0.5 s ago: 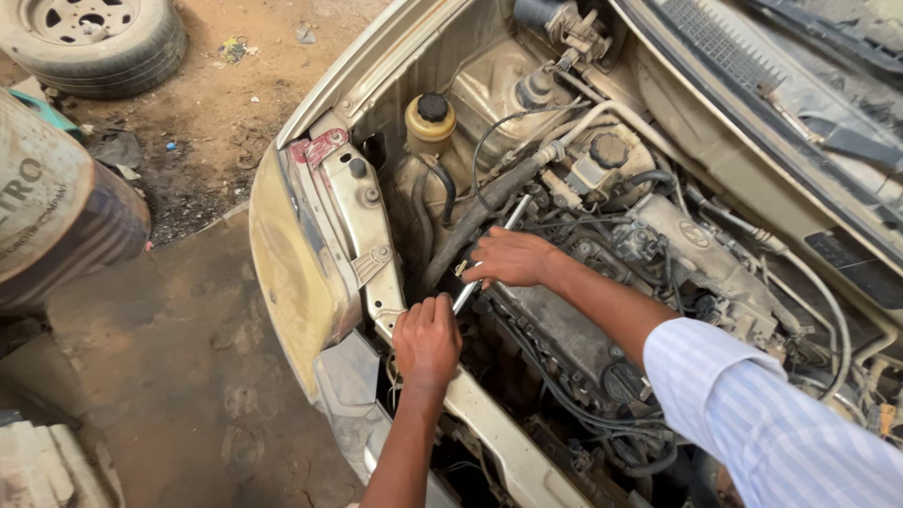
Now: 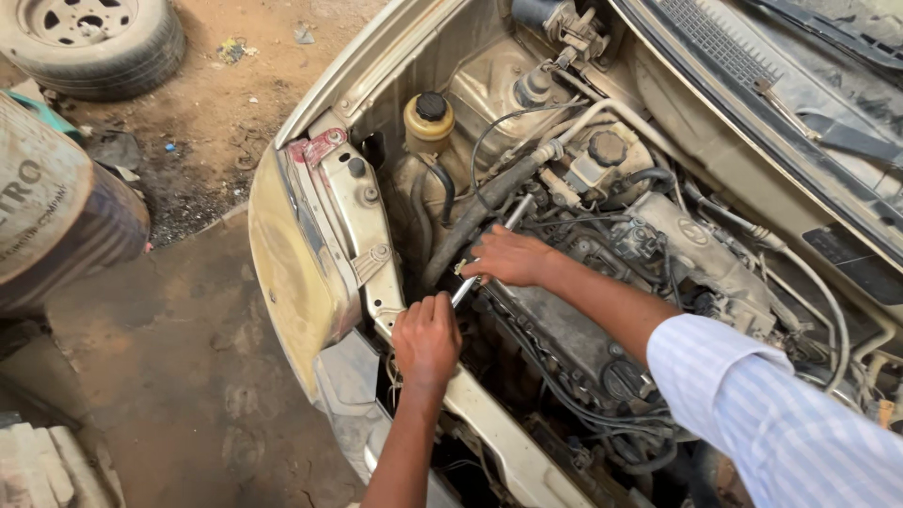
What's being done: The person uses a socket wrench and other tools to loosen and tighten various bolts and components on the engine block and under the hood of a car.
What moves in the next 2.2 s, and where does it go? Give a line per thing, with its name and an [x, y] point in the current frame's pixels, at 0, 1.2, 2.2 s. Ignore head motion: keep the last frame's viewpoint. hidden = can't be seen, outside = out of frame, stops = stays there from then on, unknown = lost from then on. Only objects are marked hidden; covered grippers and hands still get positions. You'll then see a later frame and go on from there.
silver T-handle socket wrench: [492, 251] [478, 265] [496, 253]

